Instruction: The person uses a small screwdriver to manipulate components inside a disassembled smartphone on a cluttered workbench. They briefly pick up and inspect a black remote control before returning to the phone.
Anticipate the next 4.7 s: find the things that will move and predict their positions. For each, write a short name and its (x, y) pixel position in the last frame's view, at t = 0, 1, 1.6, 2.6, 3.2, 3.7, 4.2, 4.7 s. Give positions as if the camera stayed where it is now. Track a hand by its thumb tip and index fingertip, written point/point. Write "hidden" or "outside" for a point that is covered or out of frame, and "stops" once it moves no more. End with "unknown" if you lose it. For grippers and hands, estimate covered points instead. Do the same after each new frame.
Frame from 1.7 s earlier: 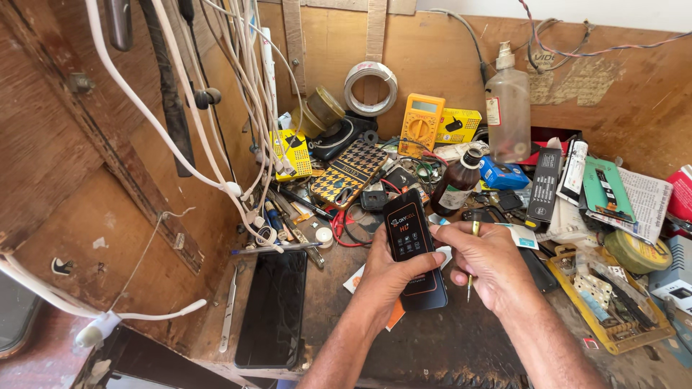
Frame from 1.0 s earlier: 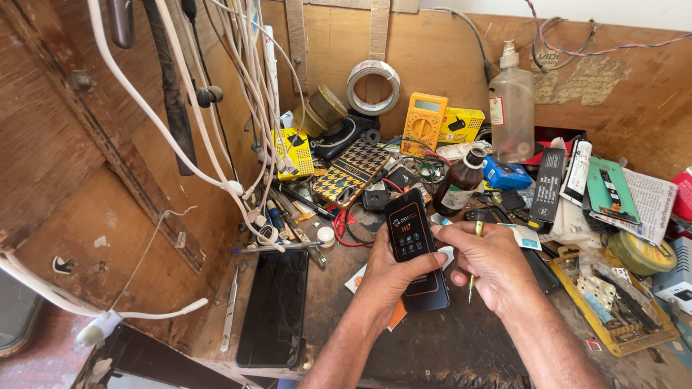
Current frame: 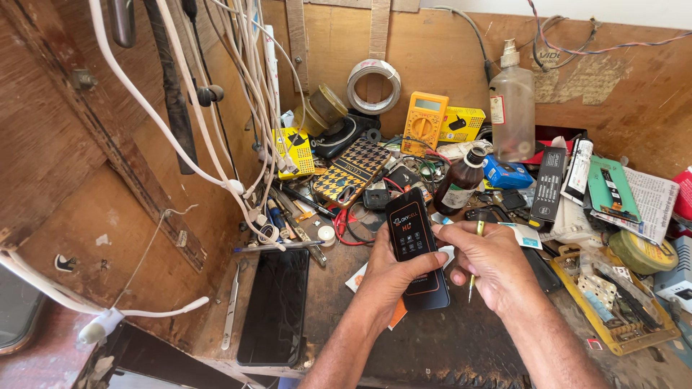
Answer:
small yellow screwdriver: (476, 259) (475, 260) (477, 261) (479, 262) (478, 262) (478, 263) (488, 274) (483, 280)
left hand: (442, 259)/(407, 217) (441, 259)/(407, 218) (442, 260)/(406, 219) (445, 262)/(405, 216) (444, 263)/(406, 216) (443, 263)/(405, 216) (398, 224)/(406, 220) (386, 236)/(394, 211)
right hand: (443, 228)/(443, 236) (441, 227)/(442, 236) (443, 228)/(443, 238) (446, 230)/(445, 241) (444, 230)/(444, 242) (443, 230)/(444, 242) (460, 239)/(447, 249) (456, 251)/(442, 246)

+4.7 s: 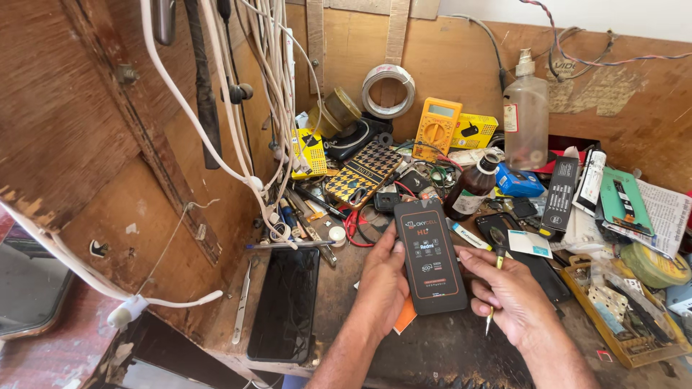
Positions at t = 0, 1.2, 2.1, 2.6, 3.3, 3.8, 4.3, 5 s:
disassembled smartphone: (430, 256) (431, 248) (407, 259) (418, 270) stops
small yellow screwdriver: (495, 287) (497, 285) (513, 303) (505, 304) (610, 315) (598, 317) (607, 310) (594, 277)
white and green toothbrush: hidden hidden hidden (532, 274) (532, 274) (531, 275) (529, 261) (526, 249)
left hand: (400, 239)/(408, 215) (421, 224)/(419, 208) (402, 228)/(418, 237) (419, 251)/(407, 238) (536, 297)/(539, 267) (552, 320)/(538, 277) (542, 302)/(530, 276) (541, 293)/(530, 274)
right hand: (469, 257)/(455, 252) (457, 256)/(450, 257) (482, 269)/(469, 270) (473, 274)/(466, 275) (566, 304)/(577, 312) (557, 312)/(567, 317) (558, 300)/(567, 311) (556, 275)/(566, 273)

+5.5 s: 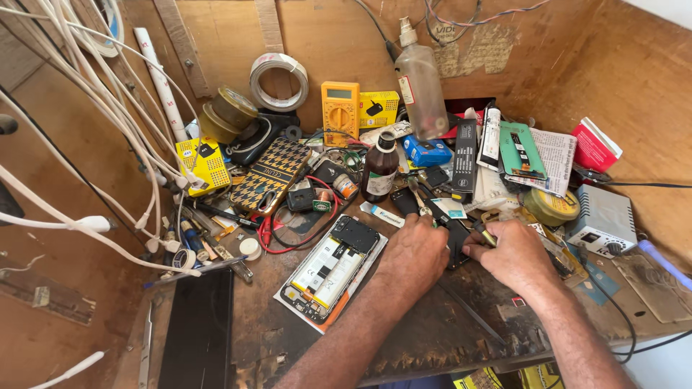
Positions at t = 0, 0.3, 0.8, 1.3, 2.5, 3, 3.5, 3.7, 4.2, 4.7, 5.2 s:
disassembled smartphone: (330, 268) (330, 268) (330, 268) (339, 260) stops
small yellow screwdriver: (494, 243) (487, 243) (488, 237) (397, 226) (396, 228) (395, 230) (397, 228) (398, 229) (388, 228) (384, 230) (389, 226)
left hand: (443, 253)/(436, 246) (443, 252)/(435, 246) (421, 258)/(413, 224) (346, 285)/(307, 237) (343, 288)/(305, 238) (344, 288)/(306, 237) (343, 290)/(307, 233) (344, 290)/(308, 234) (342, 289)/(302, 235) stops
right hand: (466, 253)/(474, 244) (461, 253)/(472, 242) (467, 231)/(482, 230) (376, 220)/(376, 222) (376, 227)/(381, 228) (377, 236)/(380, 232) (379, 229)/(382, 231) (379, 230)/(381, 230) (371, 233)/(376, 229) (369, 235)/(373, 226) (374, 230)/(374, 228)

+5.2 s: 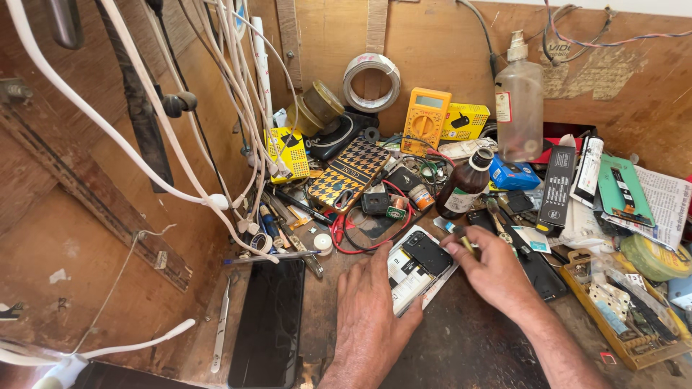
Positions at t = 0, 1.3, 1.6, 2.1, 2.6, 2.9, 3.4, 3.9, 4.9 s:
small yellow screwdriver: (468, 245) (482, 233) (480, 234) (480, 235) (468, 230) (470, 228) (461, 226) stops
right hand: (451, 247)/(450, 245) (479, 236)/(496, 211) (476, 237)/(492, 210) (474, 237)/(489, 211) (455, 233)/(467, 212) (451, 234)/(462, 211) stops

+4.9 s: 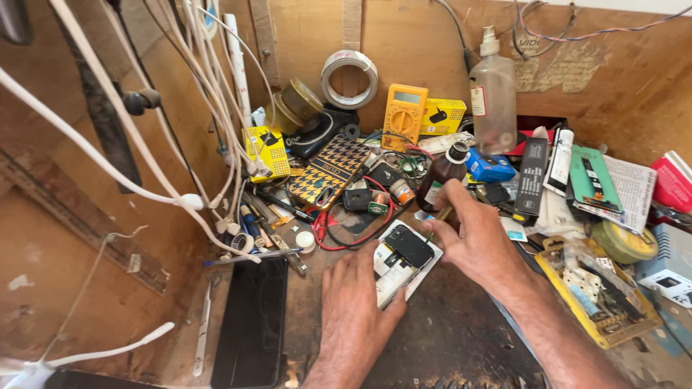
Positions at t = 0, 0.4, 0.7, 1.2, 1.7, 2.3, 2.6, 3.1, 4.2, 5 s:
small yellow screwdriver: (441, 218) (449, 221) (558, 211) (543, 267) (534, 266) (440, 229) (424, 235) (428, 238) (444, 224) (441, 224)
right hand: (429, 223)/(442, 208) (430, 225)/(451, 204) (541, 214)/(548, 204) (522, 282)/(531, 266) (521, 276)/(534, 265) (430, 234)/(435, 223) (417, 242)/(424, 233) (414, 245)/(418, 234) (430, 228)/(433, 227) (435, 227)/(447, 198)

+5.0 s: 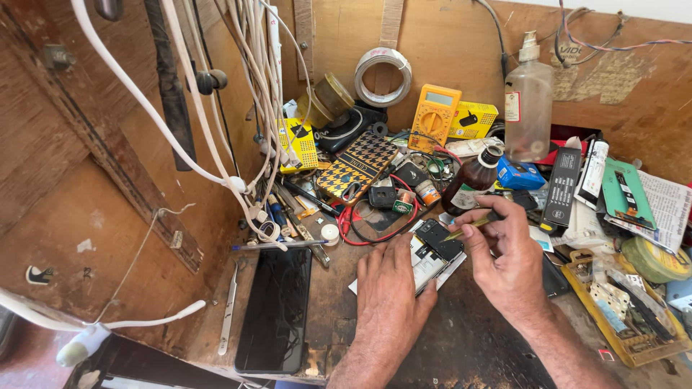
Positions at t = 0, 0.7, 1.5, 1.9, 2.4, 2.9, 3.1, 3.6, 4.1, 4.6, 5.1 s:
small yellow screwdriver: (471, 226) (470, 231) (468, 231) (470, 229) (474, 226) (474, 230) (472, 231) (471, 231) (455, 224) stops
left hand: (430, 286)/(405, 233) (430, 286)/(405, 234) (429, 286)/(406, 235) (425, 286)/(425, 232) (426, 284)/(419, 229) (429, 287)/(416, 228) (430, 288)/(414, 228) (431, 289)/(416, 230) (429, 287)/(398, 229) stops
right hand: (465, 228)/(479, 200) (464, 233)/(478, 206) (461, 234)/(473, 207) (462, 233)/(476, 207) (469, 227)/(485, 202) (467, 231)/(484, 206) (464, 233)/(481, 207) (462, 234)/(477, 209) (444, 229)/(451, 209) (444, 228)/(459, 212) (442, 230)/(459, 212)

